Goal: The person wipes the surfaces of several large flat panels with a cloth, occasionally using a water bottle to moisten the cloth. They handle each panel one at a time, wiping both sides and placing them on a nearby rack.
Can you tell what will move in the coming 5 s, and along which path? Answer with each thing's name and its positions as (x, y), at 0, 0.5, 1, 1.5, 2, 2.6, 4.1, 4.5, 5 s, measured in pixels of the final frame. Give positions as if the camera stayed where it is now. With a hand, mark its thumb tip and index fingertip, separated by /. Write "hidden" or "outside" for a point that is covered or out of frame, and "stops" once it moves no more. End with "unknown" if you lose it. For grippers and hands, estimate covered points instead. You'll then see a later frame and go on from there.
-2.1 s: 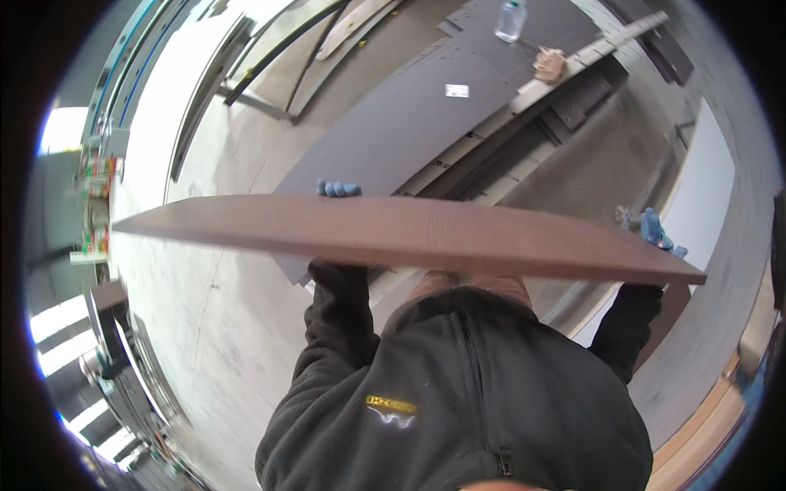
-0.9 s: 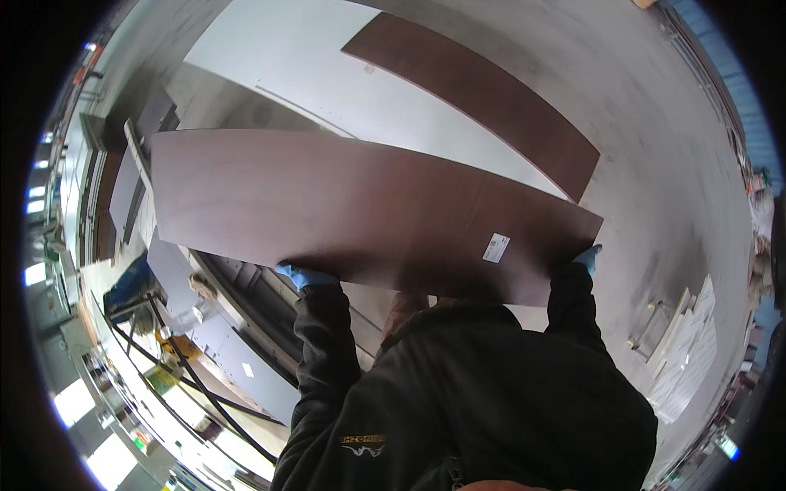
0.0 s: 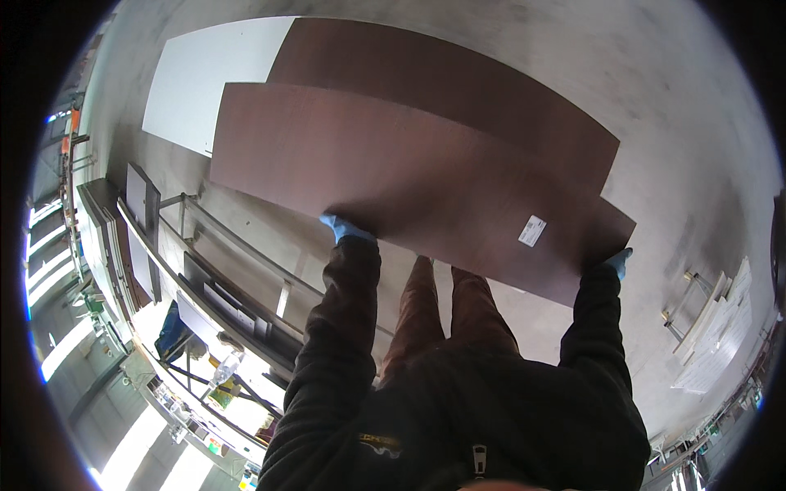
brown wood-grain panel: (411, 182) (447, 95) (445, 86) (448, 91) (427, 87) (427, 87) hidden hidden hidden
beige wiping cloth: (228, 340) (228, 340) (228, 340) (228, 340) (228, 340) (228, 340) (233, 339) (263, 409) (282, 400)
long dark grey panel: (309, 414) (309, 414) (309, 414) (309, 414) (309, 414) (309, 414) (309, 414) (312, 417) (346, 406)
left hand: (320, 208)/(344, 192) (352, 113)/(375, 108) (364, 106)/(381, 109) (369, 107)/(382, 114) (414, 183)/(429, 195) (364, 319)/(374, 316) (331, 395)/(334, 411) (329, 395)/(334, 409) (398, 432)/(415, 426)
right hand: (631, 248)/(612, 254) (629, 168)/(617, 182) (611, 153)/(608, 163) (613, 161)/(609, 177) (648, 167)/(649, 166) (496, 192)/(499, 191) (226, 340)/(224, 332) (252, 400)/(247, 397) (293, 405)/(275, 400)

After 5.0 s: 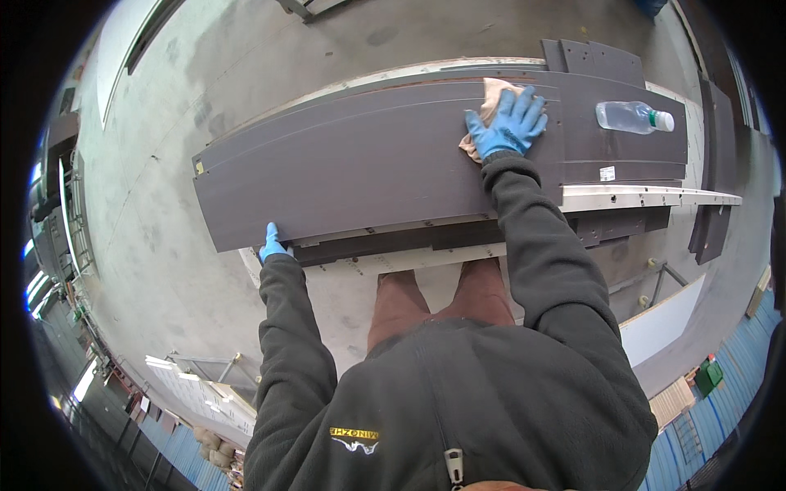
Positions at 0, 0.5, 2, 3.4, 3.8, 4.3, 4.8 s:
beige wiping cloth: (494, 113) (294, 152) (551, 145) (533, 149) (565, 140) (426, 84) (375, 104)
long dark grey panel: (368, 166) (382, 161) (396, 159) (396, 145) (397, 149) (389, 154) (313, 164)
left hand: (276, 221)/(273, 235) (279, 224)/(282, 223) (267, 221)/(273, 218) (329, 172)/(279, 154) (330, 175)/(280, 157) (342, 173)/(289, 156) (246, 221)/(229, 228)
right hand: (463, 115)/(507, 89) (323, 183)/(315, 147) (533, 154)/(552, 133) (503, 169)/(518, 151) (547, 150)/(571, 139) (418, 108)/(426, 76) (373, 116)/(387, 76)

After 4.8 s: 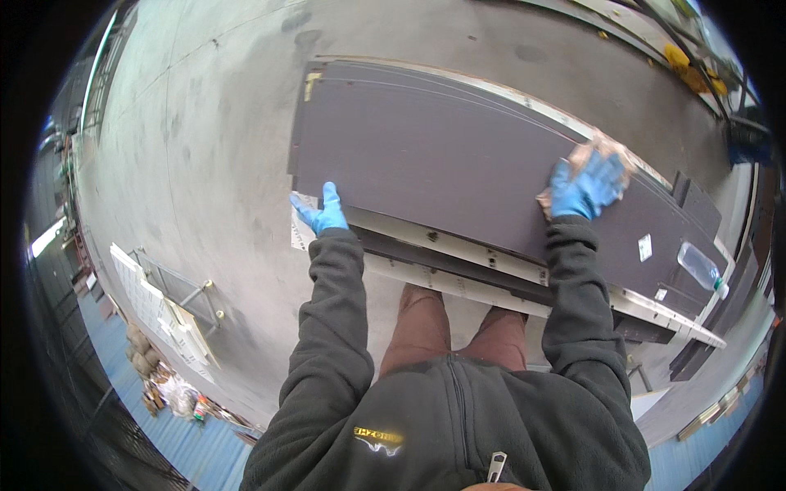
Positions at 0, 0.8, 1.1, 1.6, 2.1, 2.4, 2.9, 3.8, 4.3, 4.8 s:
beige wiping cloth: (592, 169) (487, 175) (564, 186) (303, 172) (605, 246) (656, 315) (573, 150) (374, 203) (323, 190) (323, 185)
long dark grey panel: (473, 166) (465, 159) (451, 156) (459, 167) (503, 173) (500, 175) (472, 161) (444, 160) (431, 163) (425, 164)
left hand: (348, 181)/(315, 175) (332, 192)/(303, 172) (329, 189)/(310, 170) (266, 203)/(310, 173) (281, 174)/(304, 171) (274, 172)/(291, 169) (268, 191)/(311, 172) (263, 207)/(314, 172) stops
right hand: (556, 160)/(596, 140) (481, 208)/(499, 165) (549, 167)/(568, 165) (310, 205)/(293, 185) (598, 266)/(607, 254) (665, 318)/(664, 312) (554, 154)/(563, 126) (393, 233)/(367, 211) (336, 219)/(319, 200) (338, 205)/(319, 189)

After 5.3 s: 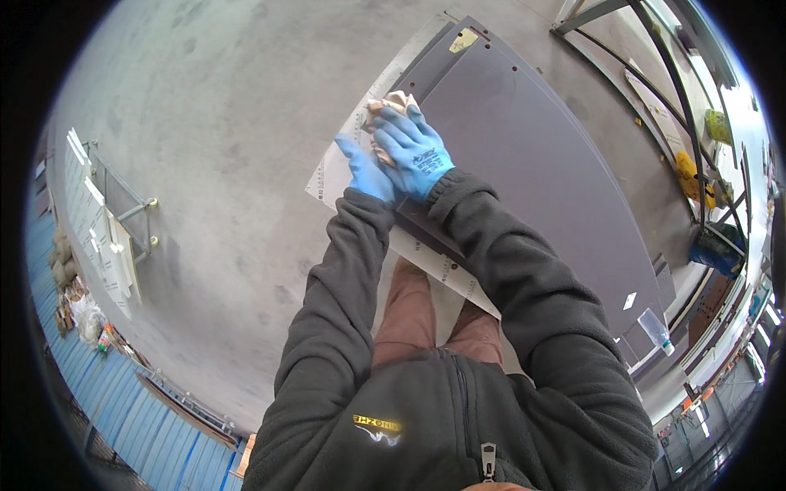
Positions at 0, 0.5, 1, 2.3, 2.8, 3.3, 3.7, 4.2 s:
beige wiping cloth: (389, 119) (396, 123) (544, 244) (645, 292) (512, 77) (550, 211) (628, 320) (614, 310)
long dark grey panel: (540, 178) (540, 178) (541, 169) (521, 192) (542, 195) (527, 193) (511, 185) (513, 185)
left hand: (334, 135)/(393, 116) (331, 135)/(397, 114) (396, 119)/(409, 120) (348, 101)/(356, 111) (378, 117)/(388, 123) (352, 104)/(352, 119) (339, 91)/(341, 100) (337, 91)/(342, 98)
right hand: (387, 151)/(378, 132) (399, 156)/(392, 128) (535, 269)/(537, 249) (637, 290)/(650, 296) (488, 97)/(498, 70) (533, 239)/(553, 216) (615, 318)/(630, 319) (584, 302)/(620, 310)

